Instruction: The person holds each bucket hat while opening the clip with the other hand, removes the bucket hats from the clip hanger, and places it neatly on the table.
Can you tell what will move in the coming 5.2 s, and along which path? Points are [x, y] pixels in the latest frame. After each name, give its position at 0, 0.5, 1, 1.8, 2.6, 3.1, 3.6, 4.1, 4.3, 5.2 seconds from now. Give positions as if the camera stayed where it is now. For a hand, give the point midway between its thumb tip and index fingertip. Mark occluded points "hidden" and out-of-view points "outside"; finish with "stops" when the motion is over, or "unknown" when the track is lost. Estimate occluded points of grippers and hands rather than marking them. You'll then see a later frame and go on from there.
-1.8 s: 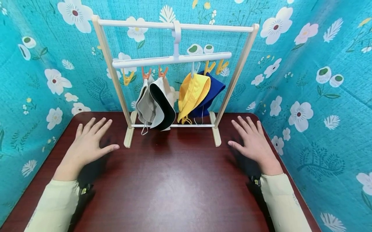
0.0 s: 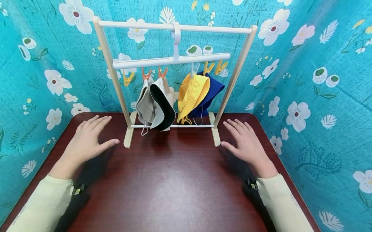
left hand: [117, 130] [117, 128] [119, 123] [122, 114] [126, 101] [131, 91] [136, 85] [141, 83] [142, 82] [146, 74]
right hand: [226, 134] [221, 136] [214, 137] [204, 139] [190, 141] [180, 140] [171, 139] [158, 136] [154, 135] [146, 120]

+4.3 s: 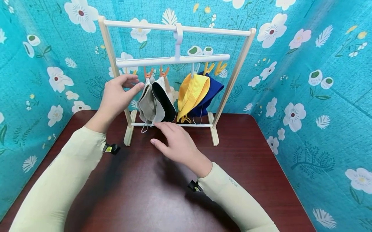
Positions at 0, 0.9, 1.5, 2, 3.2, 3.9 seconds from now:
left hand: [144, 80] [148, 73] [152, 69] stops
right hand: [155, 132] [147, 118] [146, 117] [149, 117] [150, 116] [155, 117]

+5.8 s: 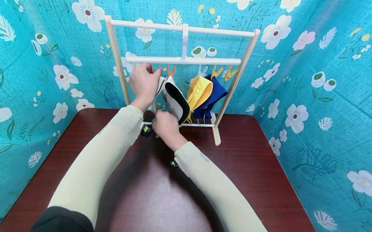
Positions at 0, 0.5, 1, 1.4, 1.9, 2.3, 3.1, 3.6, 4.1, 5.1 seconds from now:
beige bucket hat: [157, 95] [156, 98] [157, 99] [158, 99] [158, 99] [159, 99] [160, 99] [161, 100] stops
right hand: [161, 118] [163, 117] [165, 117] [168, 117] [169, 117] [171, 117] [172, 118] [174, 118] [176, 119] [178, 120]

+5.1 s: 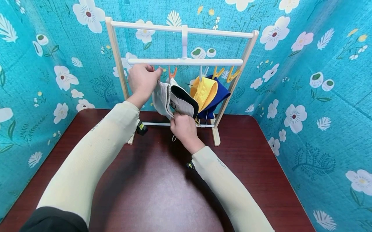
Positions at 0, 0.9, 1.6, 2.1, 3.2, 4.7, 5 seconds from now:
left hand: [161, 71] [161, 72] [162, 71] [163, 72] [160, 67] [151, 87] [146, 91]

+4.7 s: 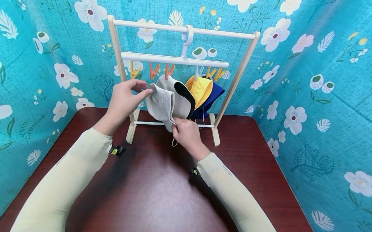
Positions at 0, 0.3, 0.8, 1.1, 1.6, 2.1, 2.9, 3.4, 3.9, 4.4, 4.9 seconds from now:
beige bucket hat: [160, 105] [160, 105] [158, 105] [157, 106] [154, 108] [151, 109] [143, 116] [140, 122] [136, 130] [134, 136] [132, 142]
left hand: [152, 87] [147, 91] [140, 102] [137, 109] [133, 117] [132, 122] [124, 122] [116, 119] [107, 116] [104, 116] [108, 118]
right hand: [179, 125] [179, 126] [177, 126] [176, 126] [174, 125] [171, 125] [164, 129] [162, 132] [161, 134] [156, 134] [155, 134]

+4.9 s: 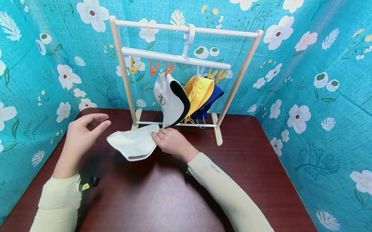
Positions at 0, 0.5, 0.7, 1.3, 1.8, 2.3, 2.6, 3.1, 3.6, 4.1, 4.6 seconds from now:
beige bucket hat: [134, 142] [133, 147] [134, 147] [136, 150] [137, 153] [138, 155] [139, 156] [140, 158] stops
left hand: [111, 119] [111, 119] [112, 120] [113, 121] [116, 123] [118, 124] stops
right hand: [158, 134] [156, 137] [157, 137] [158, 138] [158, 140] [159, 143] [160, 146] [162, 148] [164, 149] stops

